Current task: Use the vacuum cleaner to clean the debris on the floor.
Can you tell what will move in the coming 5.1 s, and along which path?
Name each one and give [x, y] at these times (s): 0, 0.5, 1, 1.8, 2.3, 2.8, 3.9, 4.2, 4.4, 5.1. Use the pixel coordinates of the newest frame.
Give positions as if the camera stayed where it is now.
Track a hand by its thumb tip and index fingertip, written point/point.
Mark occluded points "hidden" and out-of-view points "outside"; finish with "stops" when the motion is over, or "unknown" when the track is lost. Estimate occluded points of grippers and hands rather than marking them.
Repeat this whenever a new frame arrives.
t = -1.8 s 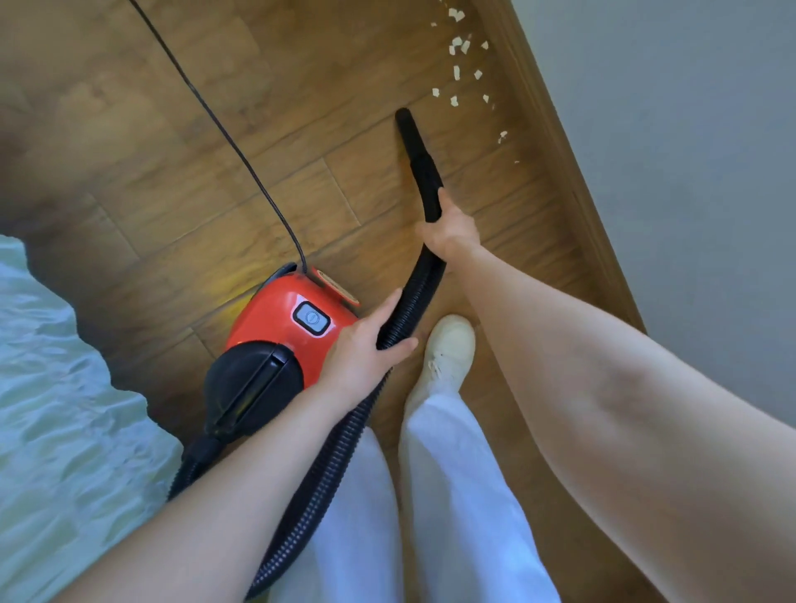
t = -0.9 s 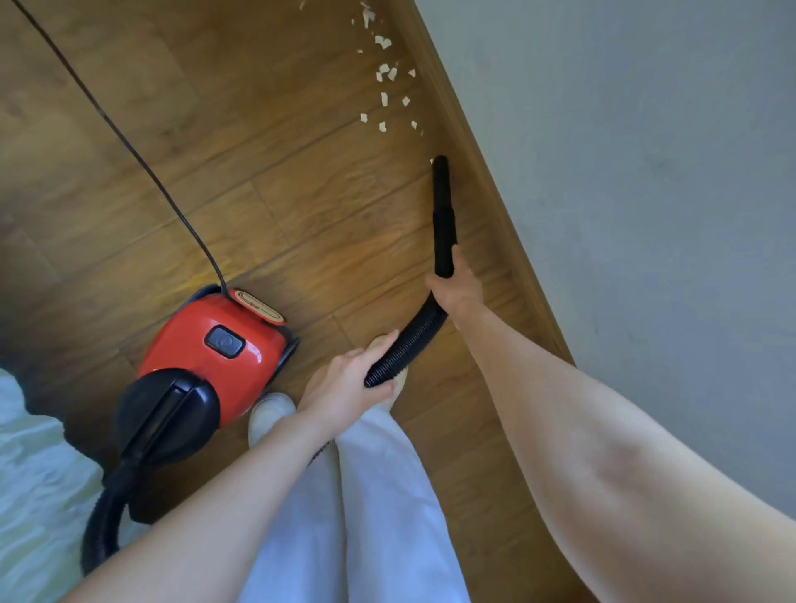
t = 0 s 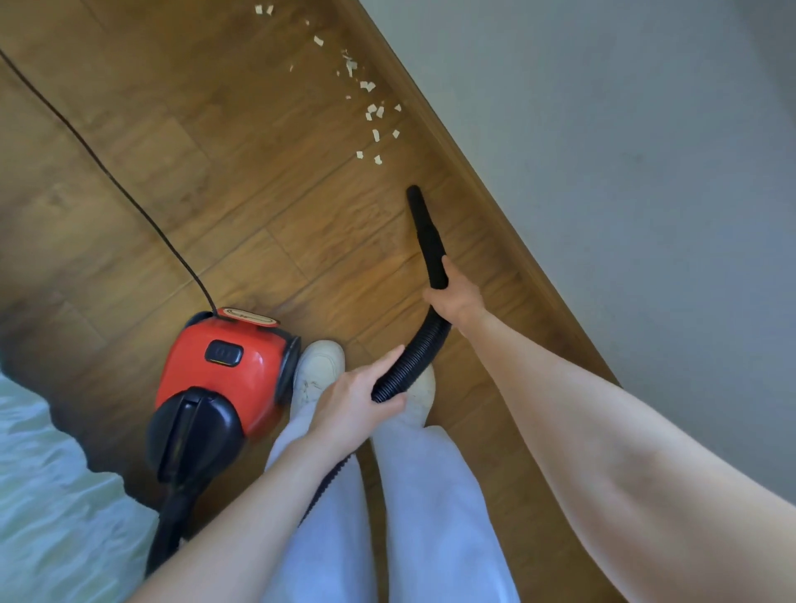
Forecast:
black vacuum hose with nozzle: [414, 358] [348, 307] [369, 333] [388, 318] [340, 254] [387, 281] [348, 254] [343, 240] [368, 278] [367, 238]
left hand: [405, 392]/[406, 339] [342, 336]/[338, 287] [362, 359]/[357, 312] [377, 342]/[377, 296] [337, 275]/[327, 230] [376, 304]/[374, 260] [342, 278]/[327, 234] [334, 265]/[322, 220] [358, 300]/[348, 250] [362, 260]/[348, 215]
right hand: [426, 291]/[447, 254] [366, 234]/[389, 199] [387, 261]/[412, 225] [408, 253]/[430, 218] [355, 182]/[375, 141] [403, 212]/[429, 178] [354, 184]/[377, 147] [350, 172]/[371, 133] [383, 207]/[404, 171] [369, 165]/[392, 129]

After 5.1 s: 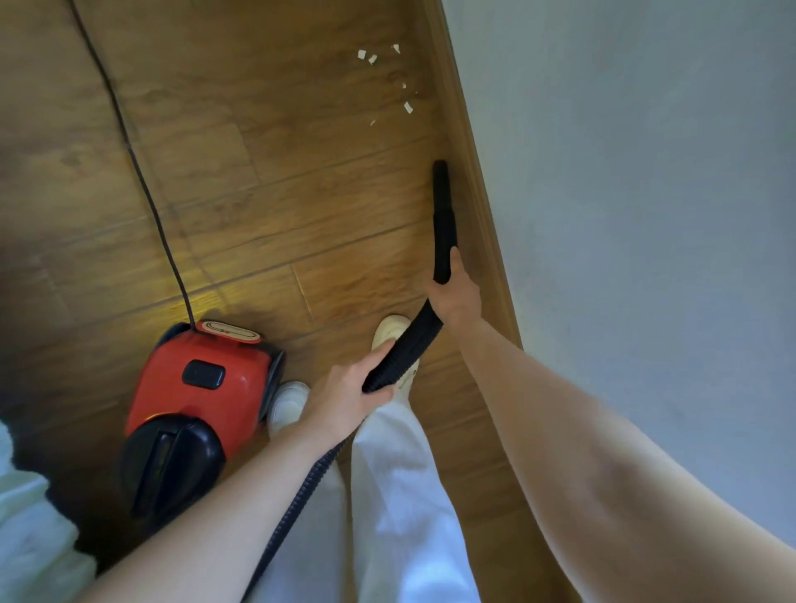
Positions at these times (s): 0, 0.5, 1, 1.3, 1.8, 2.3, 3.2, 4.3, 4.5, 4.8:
black vacuum hose with nozzle: [403, 353] [383, 309] [390, 327] [357, 285] [396, 316] [396, 311] [386, 282] [350, 303] [343, 292] [351, 238]
left hand: [396, 387]/[396, 334] [375, 339]/[367, 288] [383, 358]/[375, 306] [354, 317]/[341, 269] [385, 343]/[380, 296] [384, 335]/[383, 286] [376, 307]/[370, 263] [344, 328]/[336, 279] [339, 317]/[328, 267] [343, 262]/[332, 218]
right hand: [426, 276]/[457, 246] [409, 245]/[432, 203] [407, 250]/[432, 212] [371, 208]/[395, 168] [415, 245]/[442, 209] [430, 242]/[460, 215] [416, 211]/[447, 178] [373, 226]/[395, 186] [365, 212]/[387, 172] [366, 163]/[389, 123]

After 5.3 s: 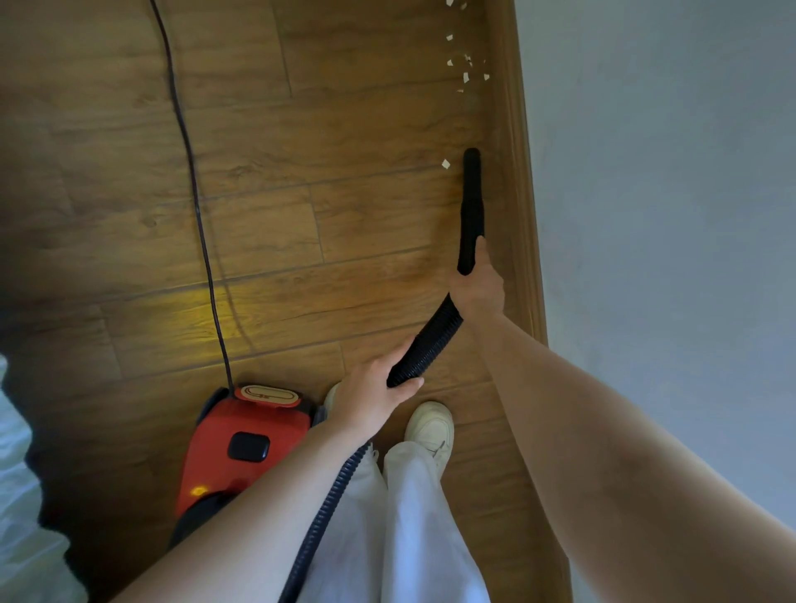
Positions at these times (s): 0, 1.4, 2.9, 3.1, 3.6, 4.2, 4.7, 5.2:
black vacuum hose with nozzle: [425, 347] [441, 258] [364, 155] [345, 134] [362, 143] [317, 120] [405, 132] [355, 75]
red canister vacuum cleaner: [235, 472] [238, 439] [147, 320] stops
left hand: [423, 377]/[418, 329] [442, 282]/[429, 233] [349, 166]/[348, 120] [328, 143]/[327, 99] [342, 149]/[344, 106] [298, 121]/[294, 75] [394, 133]/[391, 95] [345, 81]/[340, 40]
right hand: [453, 270]/[485, 237] [469, 183]/[497, 148] [406, 88]/[441, 56] [393, 69]/[431, 36] [402, 76]/[437, 47] [352, 51]/[372, 35] [447, 70]/[480, 43] [387, 10]/outside

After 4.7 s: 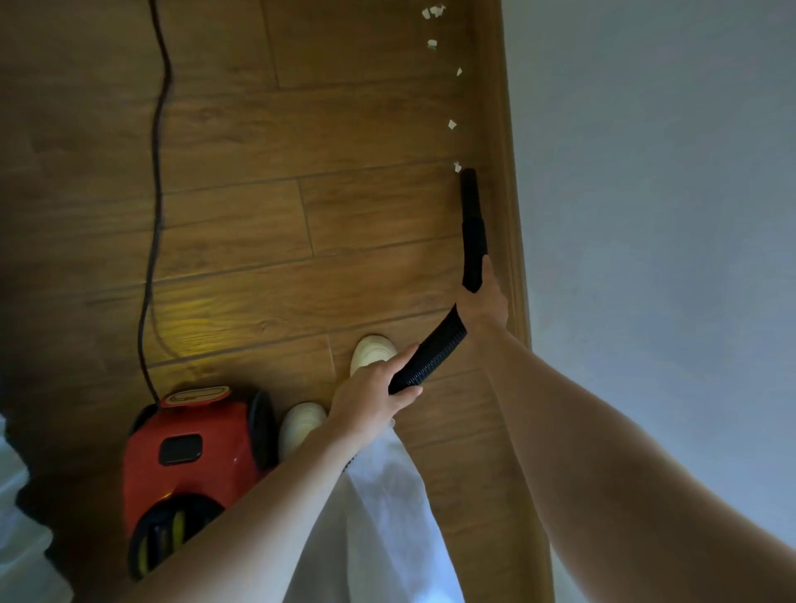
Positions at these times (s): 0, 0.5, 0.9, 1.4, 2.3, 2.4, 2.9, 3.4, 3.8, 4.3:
black vacuum hose with nozzle: [429, 354] [387, 312] [438, 296] [388, 254] [381, 234] [380, 237] [396, 187] [383, 175] [398, 157] [399, 155]
left hand: [424, 382]/[419, 337] [384, 343]/[377, 296] [433, 320]/[425, 275] [380, 274]/[375, 227] [366, 246]/[368, 203] [363, 247]/[367, 205] [388, 199]/[384, 159] [376, 184]/[367, 146] [392, 169]/[382, 126] [394, 160]/[385, 122]
right hand: [463, 286]/[491, 256] [411, 237]/[438, 198] [464, 230]/[493, 197] [426, 195]/[455, 160] [424, 176]/[460, 146] [423, 178]/[459, 150] [434, 125]/[468, 94] [416, 110]/[450, 77] [422, 93]/[454, 58] [423, 91]/[453, 55]

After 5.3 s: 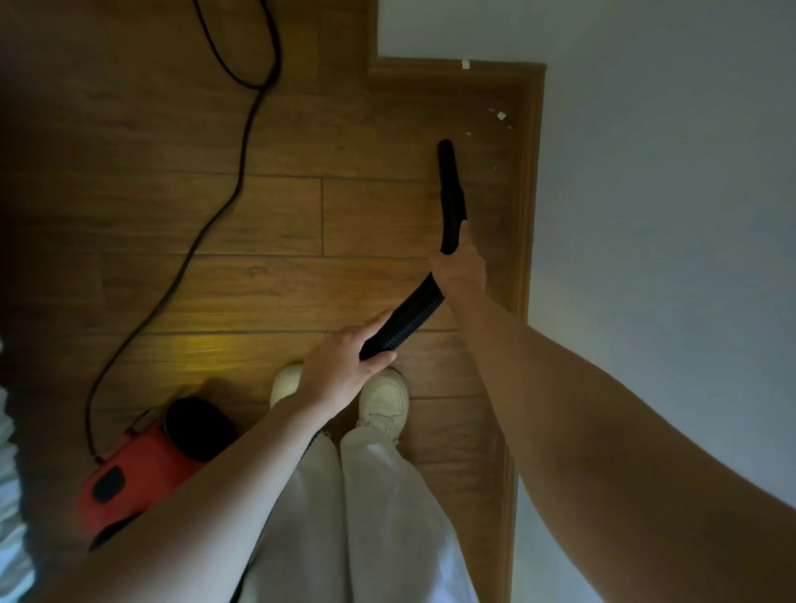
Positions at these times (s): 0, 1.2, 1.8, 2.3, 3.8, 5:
black vacuum hose with nozzle: [400, 323] [400, 294] [443, 269] [425, 258] [407, 291] outside
left hand: [395, 348]/[389, 303] [390, 320]/[389, 275] [435, 289]/[437, 245] [418, 278]/[419, 232] [399, 316]/[393, 266] outside
right hand: [438, 252]/[470, 220] [440, 229]/[471, 194] [489, 205]/[527, 187] [459, 188]/[496, 163] [447, 213]/[480, 181] [214, 578]/[203, 515]

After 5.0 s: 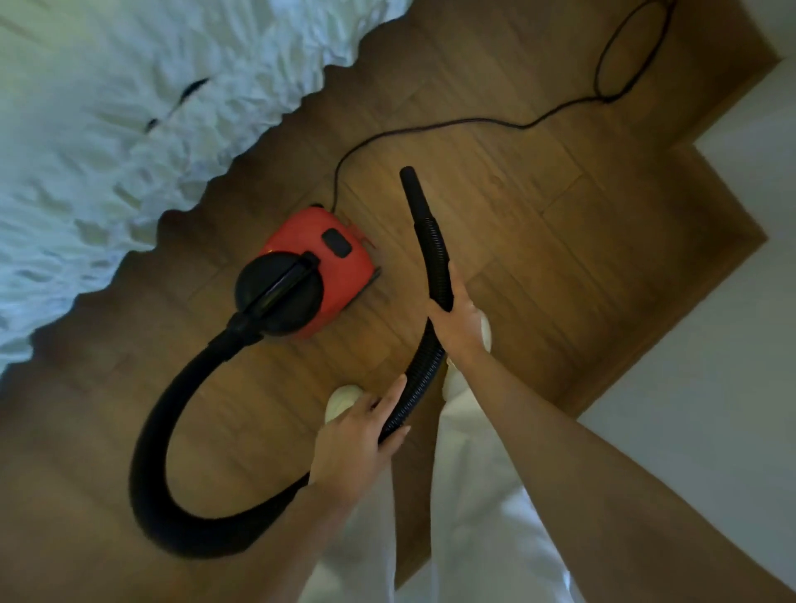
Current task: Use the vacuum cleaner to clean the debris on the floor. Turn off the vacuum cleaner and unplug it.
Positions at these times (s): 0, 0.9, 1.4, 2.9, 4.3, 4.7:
black vacuum hose with nozzle: [417, 379] [430, 393] [399, 404] [371, 415] [425, 382] [425, 382]
left hand: [412, 431]/[401, 375] [345, 268]/[340, 242] [331, 284]/[342, 252] [325, 314]/[335, 286] unknown
right hand: [430, 298]/[455, 259] [457, 300]/[482, 268] [423, 307]/[447, 278] [399, 312]/[423, 287] unknown

